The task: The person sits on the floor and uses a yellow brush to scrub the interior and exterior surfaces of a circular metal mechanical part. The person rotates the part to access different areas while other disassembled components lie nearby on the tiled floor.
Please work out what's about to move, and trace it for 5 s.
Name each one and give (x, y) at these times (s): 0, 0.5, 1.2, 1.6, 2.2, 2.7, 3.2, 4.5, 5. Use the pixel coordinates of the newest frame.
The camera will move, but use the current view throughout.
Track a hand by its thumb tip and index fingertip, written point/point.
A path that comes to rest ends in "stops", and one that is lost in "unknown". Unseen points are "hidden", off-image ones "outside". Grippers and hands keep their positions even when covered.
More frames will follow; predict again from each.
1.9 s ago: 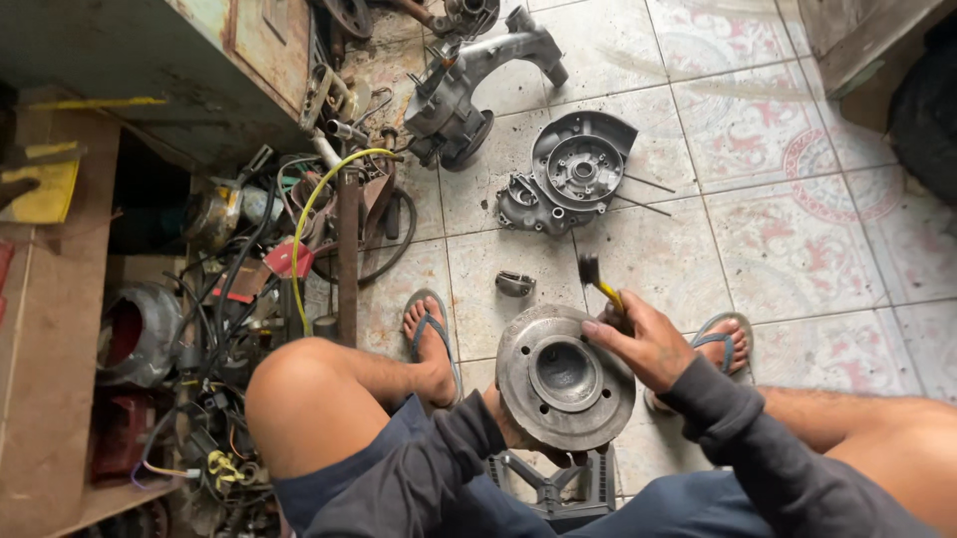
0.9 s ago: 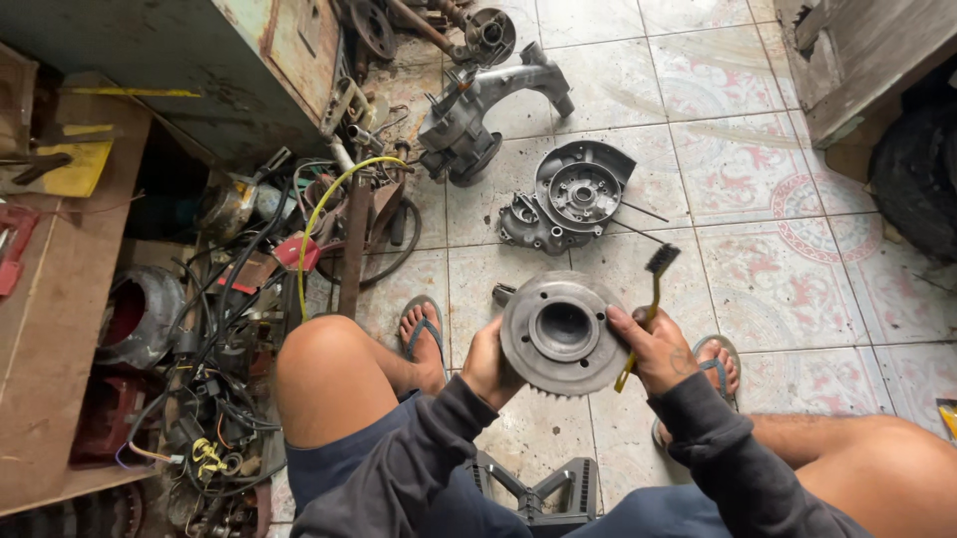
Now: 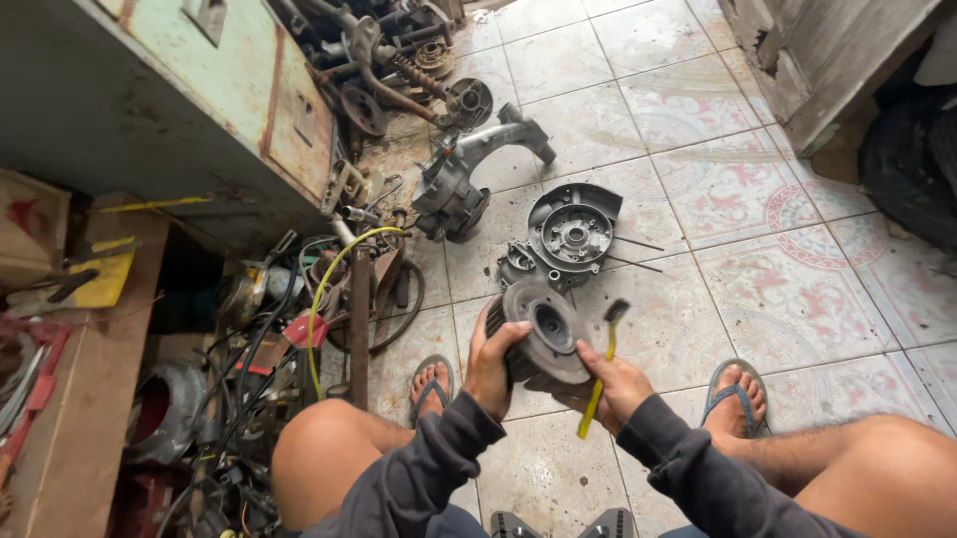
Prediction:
round finned metal flywheel: (541, 332) (531, 340) (532, 371) (531, 369) (529, 362) (533, 380) (519, 367) (534, 369) (548, 392)
yellow wire brush: (604, 369) (638, 329) (628, 320) (594, 345) (597, 342) (606, 351) (624, 321) (629, 326) (609, 350)
left hand: (535, 321)/(522, 293) (519, 315)/(523, 311) (523, 345)/(527, 339) (517, 344)/(524, 337) (534, 345)/(528, 320) (539, 358)/(540, 342) (522, 352)/(515, 321) (500, 340)/(519, 337) (516, 350)/(538, 359)
right hand: (579, 342)/(572, 359) (611, 334)/(630, 339) (606, 329)/(616, 326) (589, 341)/(602, 336) (594, 363)/(590, 353) (585, 364)/(604, 364) (593, 335)/(610, 337) (603, 336)/(612, 326) (593, 362)/(598, 356)

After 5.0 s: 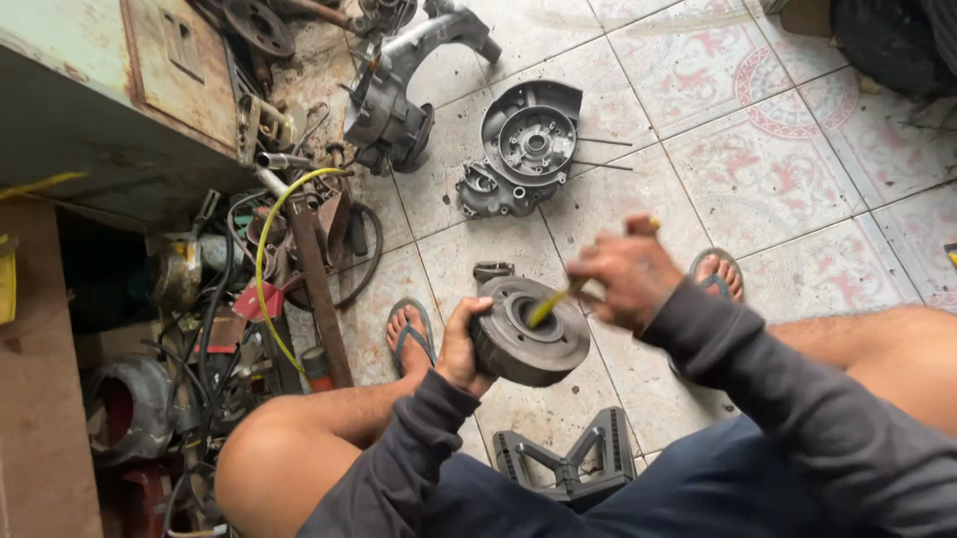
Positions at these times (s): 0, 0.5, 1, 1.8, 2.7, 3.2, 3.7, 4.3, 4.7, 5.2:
round finned metal flywheel: (529, 330) (512, 308) (500, 300) (514, 307) (502, 301) (506, 305) (502, 304) (494, 305) (492, 302) (483, 289)
yellow wire brush: (589, 275) (591, 266) (604, 248) (586, 273) (595, 261) (604, 245) (578, 274) stops
left hand: (489, 293)/(514, 296) (496, 292)/(495, 272) (498, 308)/(465, 260) (516, 316)/(486, 254) (512, 316)/(474, 246) (505, 313)/(475, 253) (506, 316)/(472, 252) (497, 320)/(459, 257) (496, 315)/(455, 254) (483, 308)/(441, 242)
right hand: (573, 290)/(578, 283) (566, 272)/(579, 265) (580, 259)/(588, 255) (563, 283)/(572, 286) (579, 276)/(581, 264) (578, 259)/(590, 257) (554, 292)/(564, 286) (549, 293)/(557, 285) (553, 296)/(547, 274) (550, 278)/(561, 281)

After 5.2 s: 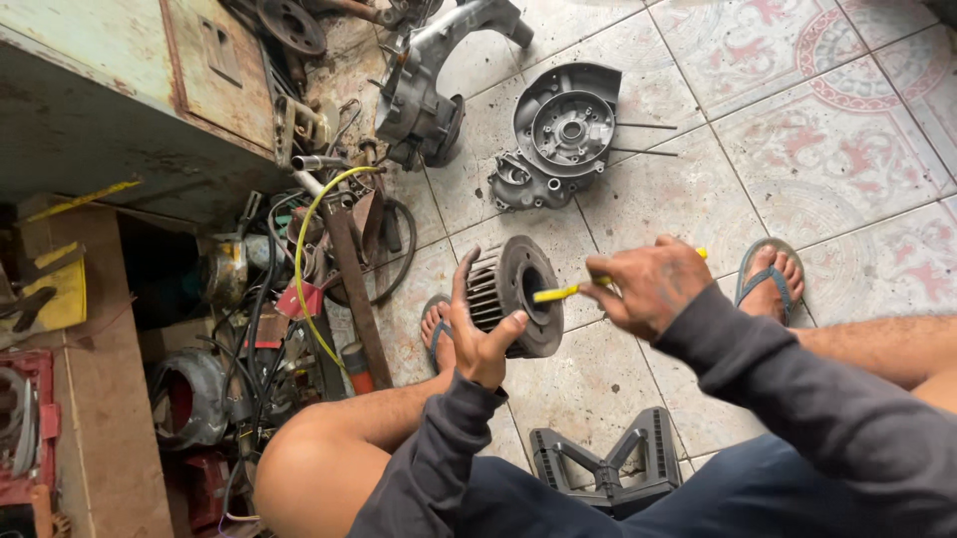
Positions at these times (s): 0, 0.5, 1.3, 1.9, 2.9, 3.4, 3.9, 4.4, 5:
round finned metal flywheel: (516, 296) (528, 297) (530, 306) (535, 332) (540, 339) (544, 337) (571, 339) (586, 355) (578, 338)
yellow wire brush: (615, 279) (645, 257) (613, 279) (688, 190) (683, 359) (692, 183) (617, 270) (624, 282) (635, 267)
left hand: (517, 316)/(472, 246) (540, 322)/(493, 247) (528, 324)/(493, 253) (501, 348)/(500, 271) (517, 341)/(497, 302) (514, 336)/(495, 302) (539, 333)/(540, 296) (541, 314)/(565, 322) (532, 314)/(550, 313)
right hand: (587, 281)/(599, 284) (618, 266)/(624, 261) (582, 296)/(596, 290) (680, 201)/(682, 188) (700, 394)/(690, 352) (719, 154)/(720, 120) (603, 248)/(622, 226) (613, 274)/(616, 263) (613, 261)/(621, 256)

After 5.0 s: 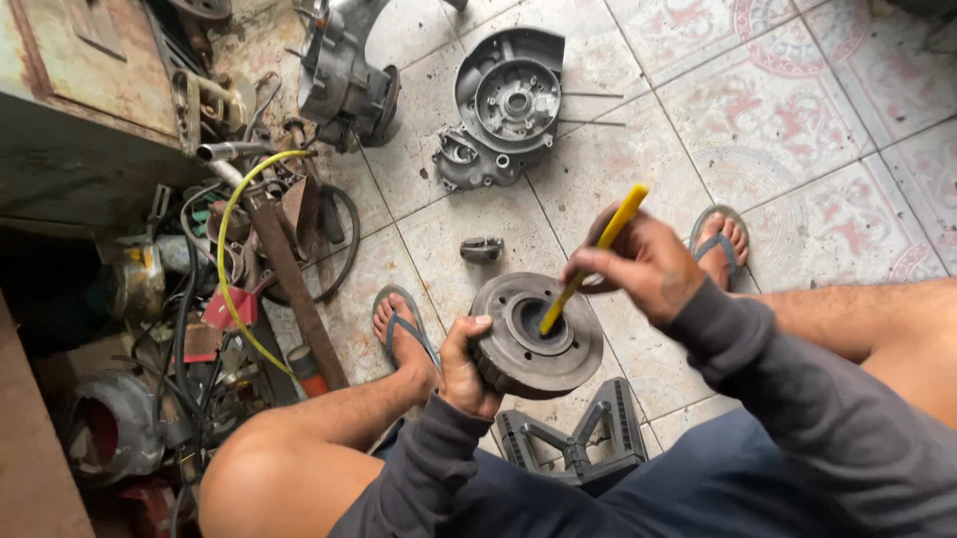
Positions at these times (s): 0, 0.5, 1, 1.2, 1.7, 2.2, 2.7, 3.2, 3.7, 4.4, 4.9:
round finned metal flywheel: (537, 335) (519, 311) (522, 315) (526, 320) (527, 331) (537, 337) (542, 339) (539, 334) (537, 326) stops
yellow wire brush: (592, 262) (601, 240) (612, 228) (611, 232) (589, 250) (585, 270) (600, 253) (608, 239) (601, 230) (597, 233) (620, 211)
left hand: (486, 314)/(505, 309) (493, 323)/(475, 276) (491, 323)/(481, 280) (489, 321)/(483, 291) (488, 317)/(500, 307) (478, 298)/(521, 290) (480, 300)/(524, 289) (477, 299)/(523, 287) (482, 305)/(514, 288) (473, 304)/(505, 291) (477, 309)/(506, 296)
right hand: (569, 257)/(577, 249) (585, 229)/(598, 222) (585, 222)/(598, 217) (588, 230)/(599, 223) (560, 247)/(568, 239) (570, 271)/(572, 260) (579, 250)/(583, 246) (584, 239)/(591, 231) (573, 223)/(585, 221) (571, 230)/(577, 235) (584, 206)/(599, 208)

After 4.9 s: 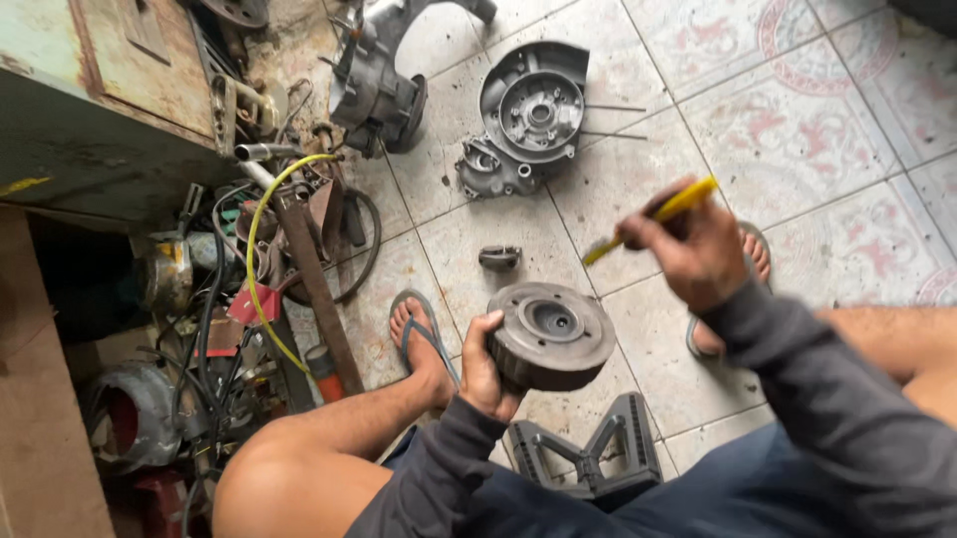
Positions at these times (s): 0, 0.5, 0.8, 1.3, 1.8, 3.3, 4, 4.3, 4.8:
round finned metal flywheel: (550, 335) (550, 341) (559, 351) (569, 364) (568, 366) (565, 345) (528, 342) (523, 348) (511, 356)
yellow wire brush: (648, 220) (629, 245) (627, 278) (617, 293) (612, 288) (662, 233) (652, 358) (661, 384) (630, 383)
left hand: (498, 312)/(527, 301) (497, 312)/(529, 305) (498, 312)/(541, 305) (516, 315)/(562, 312) (515, 316)/(558, 317) (510, 333)/(531, 339) (471, 350)/(492, 308) (465, 352)/(495, 315) (457, 364)/(473, 309)
right hand: (613, 213)/(627, 216) (602, 249)/(610, 243) (599, 275)/(605, 270) (594, 293)/(598, 286) (594, 288)/(596, 278) (644, 233)/(665, 220) (656, 380)/(662, 359) (678, 411)/(681, 380) (689, 440)/(642, 386)

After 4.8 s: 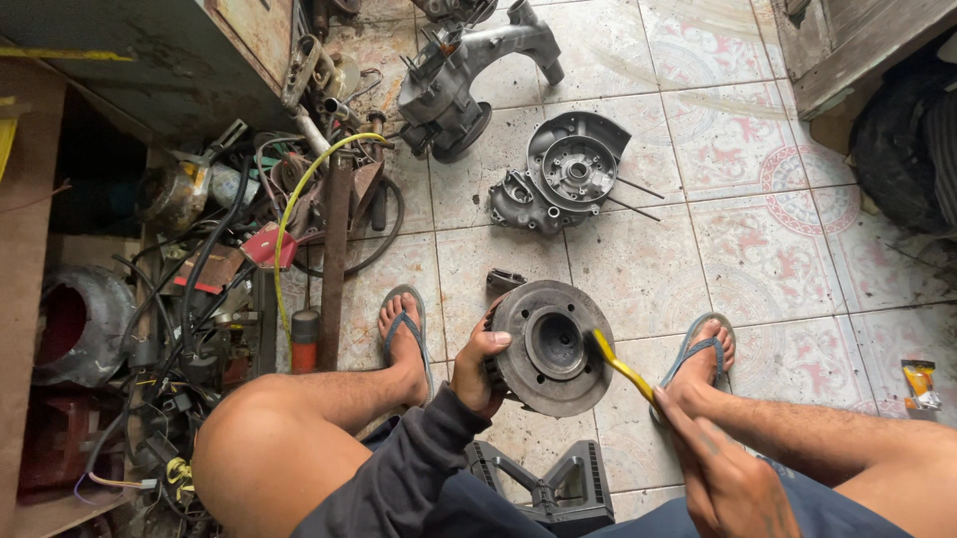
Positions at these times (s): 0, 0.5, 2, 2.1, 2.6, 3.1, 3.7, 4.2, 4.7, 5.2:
round finned metal flywheel: (550, 347) (552, 337) (558, 311) (557, 317) (562, 324) (566, 323) (583, 329) (578, 323) (597, 341) (601, 351)
yellow wire brush: (650, 395) (623, 346) (701, 245) (685, 268) (688, 241) (693, 238) (694, 245) (674, 265) (689, 252) (629, 278)
left hand: (503, 340)/(523, 299) (506, 327)/(523, 301) (498, 291)/(523, 276) (500, 293)/(527, 280) (505, 296)/(531, 290) (507, 299)/(535, 288) (539, 304)/(558, 269) (519, 305)/(543, 286) (530, 287)/(570, 288) (549, 281)/(590, 285)
right hand: (692, 454)/(663, 397) (646, 396)/(628, 339) (687, 240)/(724, 252) (671, 265)/(706, 272) (668, 236)/(709, 243) (666, 234)/(711, 245) (658, 244)/(704, 256) (649, 258)/(679, 276) (667, 247)/(696, 257) (614, 282)/(646, 289)

